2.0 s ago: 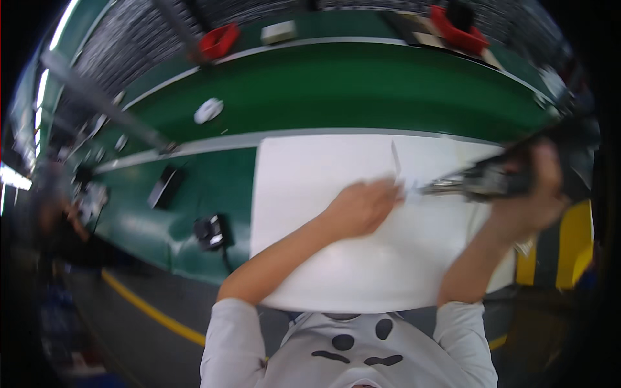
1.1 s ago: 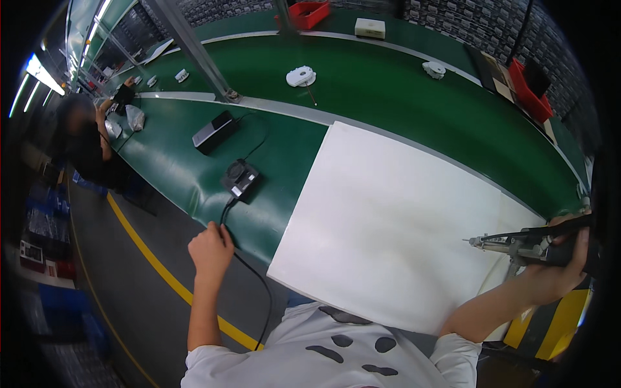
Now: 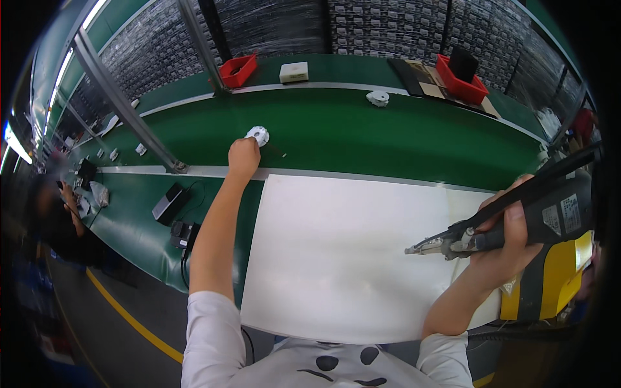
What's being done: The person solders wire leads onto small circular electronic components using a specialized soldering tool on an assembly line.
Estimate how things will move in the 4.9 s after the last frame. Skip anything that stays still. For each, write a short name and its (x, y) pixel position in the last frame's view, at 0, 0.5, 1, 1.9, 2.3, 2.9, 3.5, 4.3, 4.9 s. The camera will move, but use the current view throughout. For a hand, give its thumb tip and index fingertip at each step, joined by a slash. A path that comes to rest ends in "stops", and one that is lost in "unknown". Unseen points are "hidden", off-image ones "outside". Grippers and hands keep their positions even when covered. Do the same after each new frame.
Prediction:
black electric tool with metal tip: (519, 221) (523, 225) (524, 208) (500, 191) (497, 195) (487, 194) (516, 205) (497, 195) (490, 192)
white round component with wire: (257, 136) (280, 140) (394, 239) (398, 230) (396, 227) (399, 225) (409, 238) (405, 236) (403, 234)
left hand: (255, 148)/(253, 145) (274, 147)/(270, 148) (344, 254)/(348, 249) (380, 266)/(390, 252) (381, 265)/(391, 252) (383, 266)/(392, 254) (383, 274)/(395, 264) stops
right hand: (513, 201)/(519, 171) (511, 204)/(518, 172) (502, 191)/(513, 161) (468, 179)/(477, 156) (478, 190)/(479, 161) (462, 186)/(469, 158) (526, 179)/(524, 158) (487, 170)/(481, 152) (479, 171)/(472, 151)

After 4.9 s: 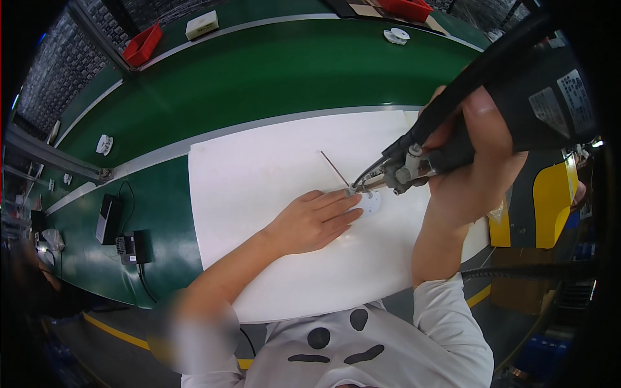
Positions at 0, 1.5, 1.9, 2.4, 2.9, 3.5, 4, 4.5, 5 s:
black electric tool with metal tip: (490, 126) (522, 139) (523, 131) (541, 135) (543, 139) (514, 118) (489, 108) (524, 134) (499, 128)
white round component with wire: (365, 200) (363, 41) stops
white round component with wire: (105, 145) (119, 139) (141, 126) (331, 157) (379, 186) (353, 179) (342, 176) (356, 195) (353, 198)
left hand: (345, 224)/(359, 210) (124, 133)/(110, 140) (147, 124)/(131, 116) (311, 174)/(301, 139) (323, 212)/(340, 198) (339, 216)/(347, 195) (335, 214)/(348, 196) (341, 223)/(352, 210) (341, 222)/(352, 210)
right hand: (473, 95)/(452, 66) (509, 103)/(508, 76) (498, 98)/(505, 71) (522, 103)/(520, 70) (517, 110)/(512, 74) (466, 104)/(468, 62) (440, 93)/(441, 70) (505, 95)/(496, 65) (462, 95)/(458, 60)

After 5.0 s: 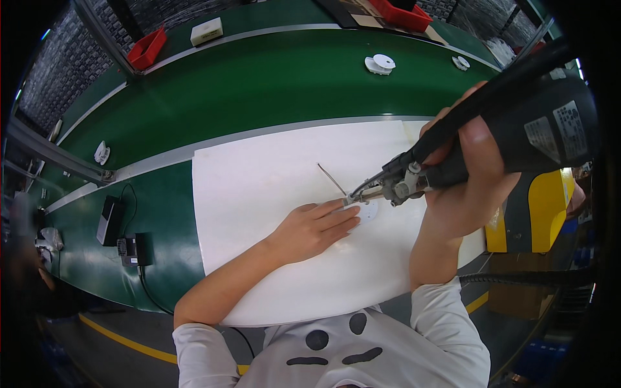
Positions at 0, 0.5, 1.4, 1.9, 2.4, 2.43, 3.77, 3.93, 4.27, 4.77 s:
black electric tool with metal tip: (495, 145) (486, 131) (494, 164) (481, 154) (469, 145) (464, 138) (453, 106) (447, 108) (490, 136) (471, 135)
white round component with wire: (362, 208) (364, 208) (261, 48) stops
white round component with wire: (102, 153) (102, 153) (109, 151) (126, 138) (242, 144) (256, 151) (331, 168) (331, 168) (350, 185) (352, 191)
left hand: (344, 230)/(355, 218) (345, 229)/(356, 219) (136, 135)/(115, 132) (133, 132)/(119, 134) (268, 168)/(256, 144) (274, 174)/(261, 150) (329, 217)/(334, 197) (330, 216)/(335, 196) (332, 221)/(342, 206) (327, 223)/(348, 211)
right hand: (463, 117)/(460, 82) (456, 111)/(445, 87) (515, 135)/(501, 96) (493, 127)/(486, 94) (464, 116)/(471, 85) (459, 112)/(467, 81) (408, 96)/(411, 78) (402, 98)/(404, 79) (489, 114)/(482, 82) (435, 120)/(448, 99)

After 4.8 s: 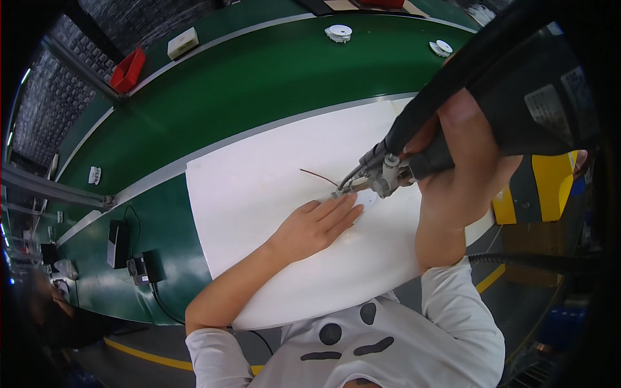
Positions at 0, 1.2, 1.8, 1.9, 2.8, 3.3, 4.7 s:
black electric tool with metal tip: (485, 121) (505, 145) (482, 135) (482, 135) (501, 126) (510, 121) (458, 119)
white round component with wire: (362, 200) (192, 69) stops
white round component with wire: (94, 175) (94, 175) (94, 175) (100, 164) (213, 147) (344, 208) (322, 191)
left hand: (338, 221)/(359, 206) (319, 183)/(296, 147) (137, 155)/(125, 151) (127, 167)/(116, 168) (198, 158)/(203, 159) (332, 234)/(342, 223) (333, 219)/(333, 206)
right hand: (444, 106)/(458, 83) (542, 129)/(527, 78) (504, 104)/(484, 61) (494, 100)/(476, 59) (475, 89)/(480, 61) (463, 105)/(471, 65) (406, 109)/(406, 78)

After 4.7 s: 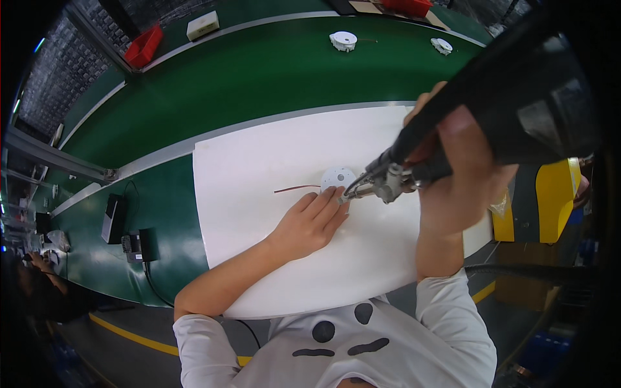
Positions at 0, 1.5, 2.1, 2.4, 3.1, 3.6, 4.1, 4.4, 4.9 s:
black electric tool with metal tip: (485, 126) (494, 132) (493, 131) (529, 166) (535, 153) (539, 153) (537, 149) (537, 149) (533, 153)
white round component with wire: (338, 183) (352, 199) (340, 199) (282, 9) stops
left hand: (339, 215)/(341, 202) (344, 223)/(356, 210) (335, 213)/(340, 193) (317, 184)/(295, 143) (316, 186)/(299, 149) unknown
right hand: (440, 110)/(440, 82) (460, 95)/(459, 60) (472, 120)/(472, 74) (553, 143)/(546, 98) (520, 117)/(524, 88) (527, 119)/(525, 84) (528, 114)/(525, 85) (526, 118)/(524, 86) (519, 126)/(513, 80)

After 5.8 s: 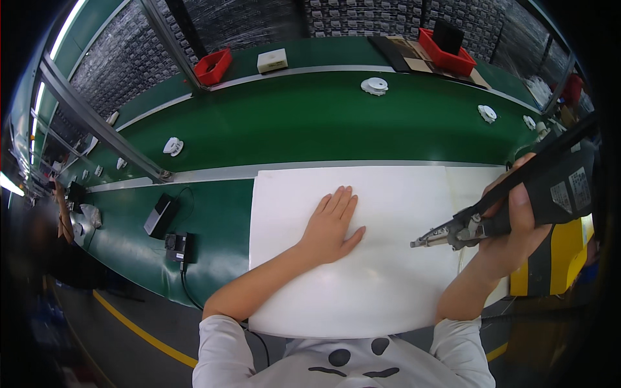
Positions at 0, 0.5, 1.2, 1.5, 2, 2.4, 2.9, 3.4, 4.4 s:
black electric tool with metal tip: (524, 204) (516, 202) (520, 195) (522, 197) (533, 183) (522, 185) (510, 180) (504, 182) (509, 193)
white round component with wire: (173, 146) (178, 142) (232, 130) (271, 121) (418, 233) (425, 236) (404, 224) (403, 223) (413, 236)
left hand: (359, 225)/(354, 195) (202, 140)/(186, 139) (240, 140)/(220, 123) (272, 134)/(258, 119) (355, 253)/(354, 222) (386, 260)/(396, 245) (388, 262)/(397, 248) (388, 261)/(398, 247) (387, 263)/(398, 253)
right hand: (516, 187)/(520, 153) (516, 183)/(522, 157) (498, 178)/(517, 151) (494, 182)/(513, 157) (499, 176)/(506, 153) (493, 171)/(500, 150) (479, 170)/(485, 142) (475, 171)/(477, 147) (492, 172)/(493, 143)

